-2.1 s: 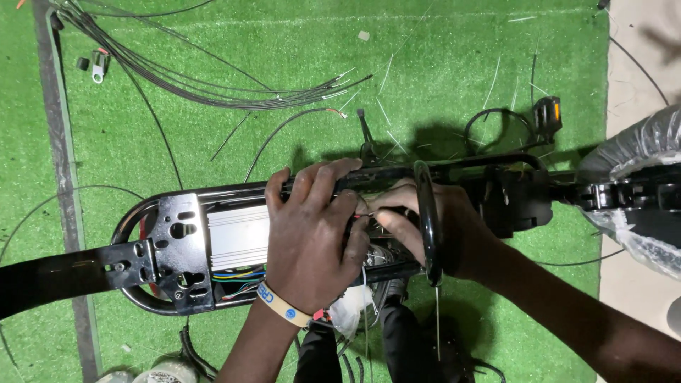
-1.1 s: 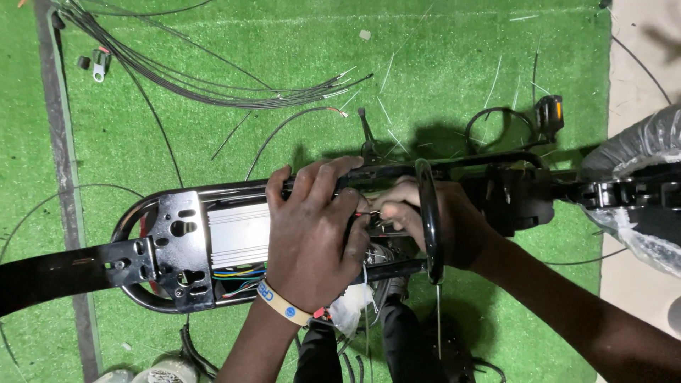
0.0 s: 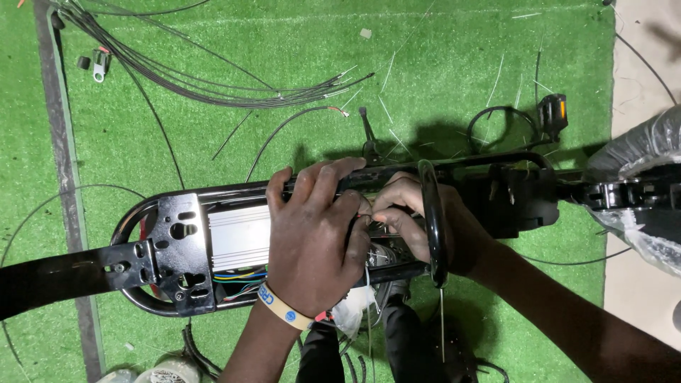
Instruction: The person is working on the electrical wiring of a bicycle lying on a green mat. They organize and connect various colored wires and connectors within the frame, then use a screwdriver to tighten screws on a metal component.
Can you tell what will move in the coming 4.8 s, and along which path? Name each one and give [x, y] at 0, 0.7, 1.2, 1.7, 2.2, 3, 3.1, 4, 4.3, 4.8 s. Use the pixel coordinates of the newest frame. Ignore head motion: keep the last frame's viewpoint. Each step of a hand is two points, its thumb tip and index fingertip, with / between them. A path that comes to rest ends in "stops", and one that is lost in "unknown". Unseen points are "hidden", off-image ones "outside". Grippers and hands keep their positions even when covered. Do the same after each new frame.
red electrical wires with connectors: [370, 217] [371, 216] [368, 216] [368, 216] [371, 216] [371, 225] [371, 224] [371, 232] stops
left hand: [366, 226]/[360, 217] [367, 228]/[361, 214] [366, 225]/[362, 218] [366, 230]/[359, 216] [366, 225]/[362, 214] [359, 237]/[362, 222] [361, 238]/[359, 223] [358, 233]/[366, 230] stops
right hand: [381, 216]/[377, 216] [378, 218]/[378, 219] [377, 216]/[377, 219] [379, 215]/[374, 213] [384, 217]/[376, 220] [380, 233]/[373, 216] [380, 230]/[377, 220] [381, 245]/[378, 232] [379, 237]/[379, 230] [377, 232]/[380, 233]

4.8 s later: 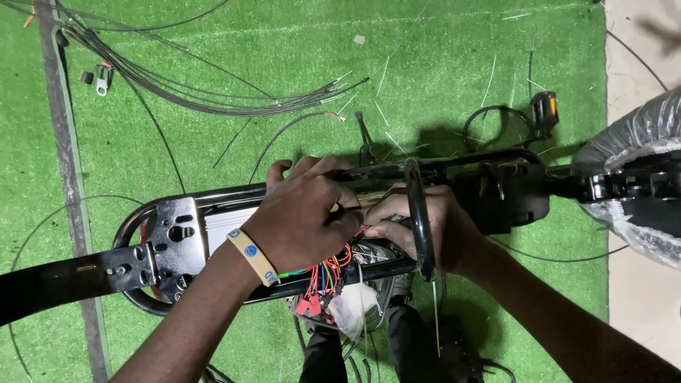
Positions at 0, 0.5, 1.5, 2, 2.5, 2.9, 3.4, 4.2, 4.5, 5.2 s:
red electrical wires with connectors: [360, 229] [357, 227] [363, 220] [365, 214] [365, 219] [366, 221] [366, 218] [343, 236] stops
left hand: [353, 220]/[358, 227] [347, 220]/[350, 221] [354, 220]/[357, 216] [360, 226]/[354, 207] [348, 238]/[358, 208] [348, 232]/[361, 213] [351, 235]/[360, 216] [359, 346]/[367, 329] [362, 322]/[368, 314] [368, 324]/[370, 319]
right hand: [368, 228]/[371, 229] [359, 229]/[365, 223] [374, 219]/[372, 216] [376, 216]/[376, 213] [378, 220]/[380, 217] [376, 220]/[378, 219] [377, 224]/[378, 216] [449, 231]/[444, 230] [480, 298]/[479, 302] [385, 267]/[388, 256]

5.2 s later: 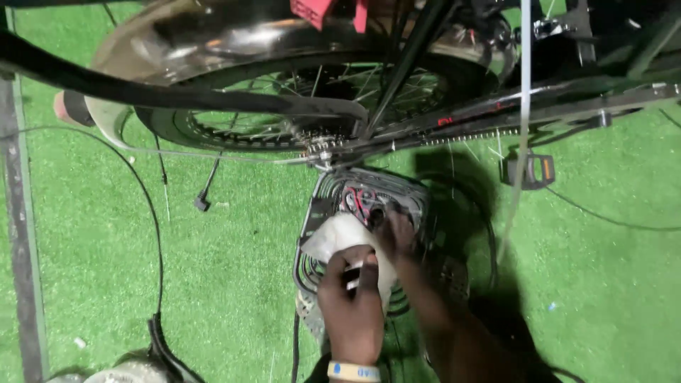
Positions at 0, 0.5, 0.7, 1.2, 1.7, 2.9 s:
black electrical tape roll: [377, 217] [368, 224] [363, 227] [349, 265] [342, 248] [349, 251]
left hand: [370, 258]/[372, 252] [385, 299]/[391, 288] [353, 267]/[342, 250] [344, 260]/[350, 256] [350, 260]/[338, 248] [347, 269]/[351, 270]
right hand: [381, 222]/[385, 211] [364, 226]/[365, 226] [365, 232]/[365, 222] [352, 275]/[349, 253] [357, 257]/[350, 247] [360, 263]/[355, 254]

